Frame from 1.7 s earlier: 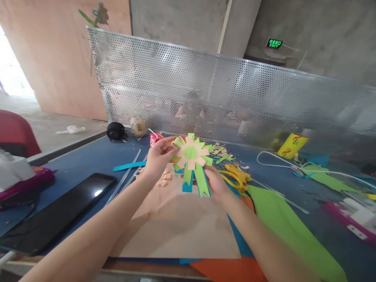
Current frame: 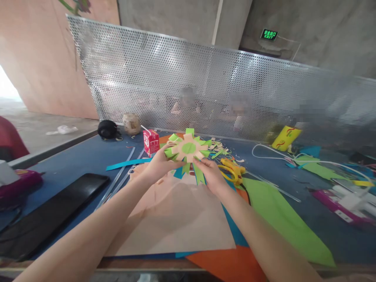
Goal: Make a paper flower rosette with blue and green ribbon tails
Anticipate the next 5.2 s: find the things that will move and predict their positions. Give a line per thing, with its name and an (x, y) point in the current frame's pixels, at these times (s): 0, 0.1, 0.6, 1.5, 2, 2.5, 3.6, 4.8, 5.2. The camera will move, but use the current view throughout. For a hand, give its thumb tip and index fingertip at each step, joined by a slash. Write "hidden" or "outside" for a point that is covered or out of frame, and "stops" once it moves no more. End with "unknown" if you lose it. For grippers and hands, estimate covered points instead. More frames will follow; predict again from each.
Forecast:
green and cream paper rosette: (189, 149) (191, 147) (194, 143) (189, 145) (186, 147) (181, 142) (187, 147) (183, 146) (178, 143)
short blue paper strip: (179, 172) (178, 173) (183, 170) (186, 167) (185, 173) (182, 169) (182, 175) (179, 172) (182, 170)
left hand: (186, 162)/(183, 148) (186, 163)/(185, 148) (184, 159)/(181, 148) (187, 156)/(186, 152) (186, 155)/(183, 154) (180, 150)/(178, 147) (186, 159)/(183, 155) (184, 155)/(180, 152) (181, 150)/(177, 147)
right hand: (193, 158)/(190, 165) (194, 157)/(190, 164) (198, 154)/(193, 157) (195, 158)/(194, 158) (192, 161)/(191, 161) (190, 165)/(189, 167) (185, 172)/(187, 168) (185, 171)/(188, 169) (185, 167)/(186, 167)

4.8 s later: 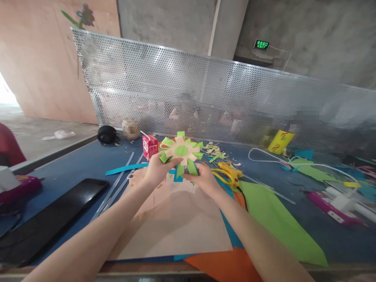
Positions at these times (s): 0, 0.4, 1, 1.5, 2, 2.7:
green and cream paper rosette: (182, 151) (177, 148) (176, 148) (172, 145) (175, 147) (163, 157)
short blue paper strip: (178, 176) (180, 174) (181, 174) (178, 173) (180, 174) (189, 176)
left hand: (182, 160)/(179, 157) (180, 155)/(176, 152) (180, 155)/(176, 151) (174, 153)/(171, 149) (177, 154)/(175, 150) (169, 155)/(161, 148)
right hand: (184, 175)/(186, 173) (184, 171)/(185, 171) (185, 172)/(186, 171) (192, 166)/(191, 165) (185, 174)/(186, 171) (194, 179)/(193, 174)

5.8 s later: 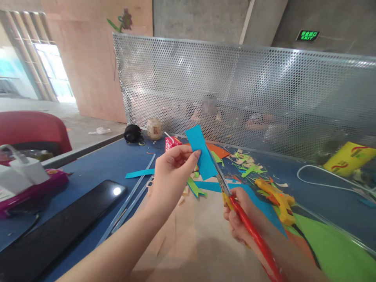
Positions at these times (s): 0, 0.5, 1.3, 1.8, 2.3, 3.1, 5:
short blue paper strip: (201, 152) (201, 153) (203, 156) (204, 155) (206, 159) (209, 163) (214, 176)
left hand: (201, 152)/(201, 154) (200, 151)/(200, 156) (202, 155)/(201, 160) (202, 153)/(201, 161) (205, 155)/(204, 163) (207, 158)/(205, 169) (212, 161)/(205, 172)

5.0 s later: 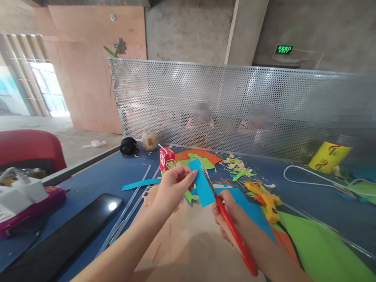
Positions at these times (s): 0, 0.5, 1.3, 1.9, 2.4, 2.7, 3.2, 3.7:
short blue paper strip: (201, 183) (201, 182) (199, 173) (192, 175) (187, 171) (187, 173) (192, 172) (192, 173)
red-handled scissors: (221, 206) (223, 199) (227, 190) (227, 194) (222, 199) (221, 201) (225, 201) (225, 202)
left hand: (199, 170)/(194, 180) (198, 170)/(194, 179) (198, 173)/(195, 174) (193, 168)/(191, 170) (186, 163)/(186, 165) (187, 164)/(187, 167) (190, 169)/(194, 168) (190, 169)/(194, 169)

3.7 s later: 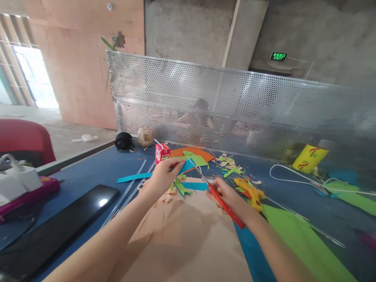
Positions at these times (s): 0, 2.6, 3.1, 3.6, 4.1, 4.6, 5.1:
short blue paper strip: (186, 167) (186, 166) (187, 167) (187, 171) (185, 170) (192, 185) (188, 182)
red-handled scissors: (214, 193) (213, 193) (214, 192) (222, 183) (234, 190) (230, 224) (230, 224)
left hand: (184, 163)/(188, 164) (185, 163)/(188, 165) (184, 164)/(188, 165) (186, 166)/(188, 172) (185, 167)/(185, 170) (196, 179)/(195, 174) (191, 176)/(190, 174)
right hand: (203, 195)/(214, 192) (203, 191)/(211, 193) (203, 190)/(213, 193) (214, 174)/(222, 188) (223, 183)/(233, 187) (203, 202)/(201, 189) (193, 195)/(190, 184)

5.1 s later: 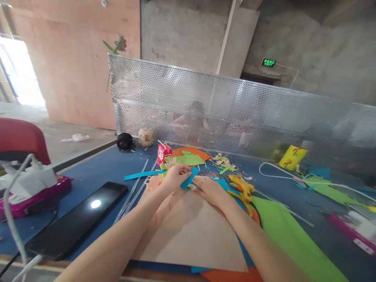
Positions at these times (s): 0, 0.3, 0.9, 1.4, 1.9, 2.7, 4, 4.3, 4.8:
green and cream paper rosette: (170, 163) (170, 163) (170, 163) (170, 163) (170, 163) (170, 163) (179, 171) (185, 163) (202, 164)
short blue paper strip: (190, 178) (186, 171) (186, 170) (189, 178) (186, 180) (204, 186) (207, 197) (214, 184) (204, 195)
left hand: (192, 173)/(191, 171) (188, 166)/(187, 166) (187, 165)/(187, 164) (190, 174)/(190, 173) (189, 176)/(189, 175) (204, 182)/(202, 185) (173, 170)/(168, 168) (182, 162)/(175, 158) (193, 162)/(187, 156)
right hand: (193, 190)/(190, 181) (200, 182)/(195, 181) (200, 203)/(194, 195) (202, 198)/(199, 200) (219, 184)/(215, 184) (211, 184)/(208, 189) (203, 186)/(209, 193) (214, 176)/(215, 182) (206, 182)/(200, 185)

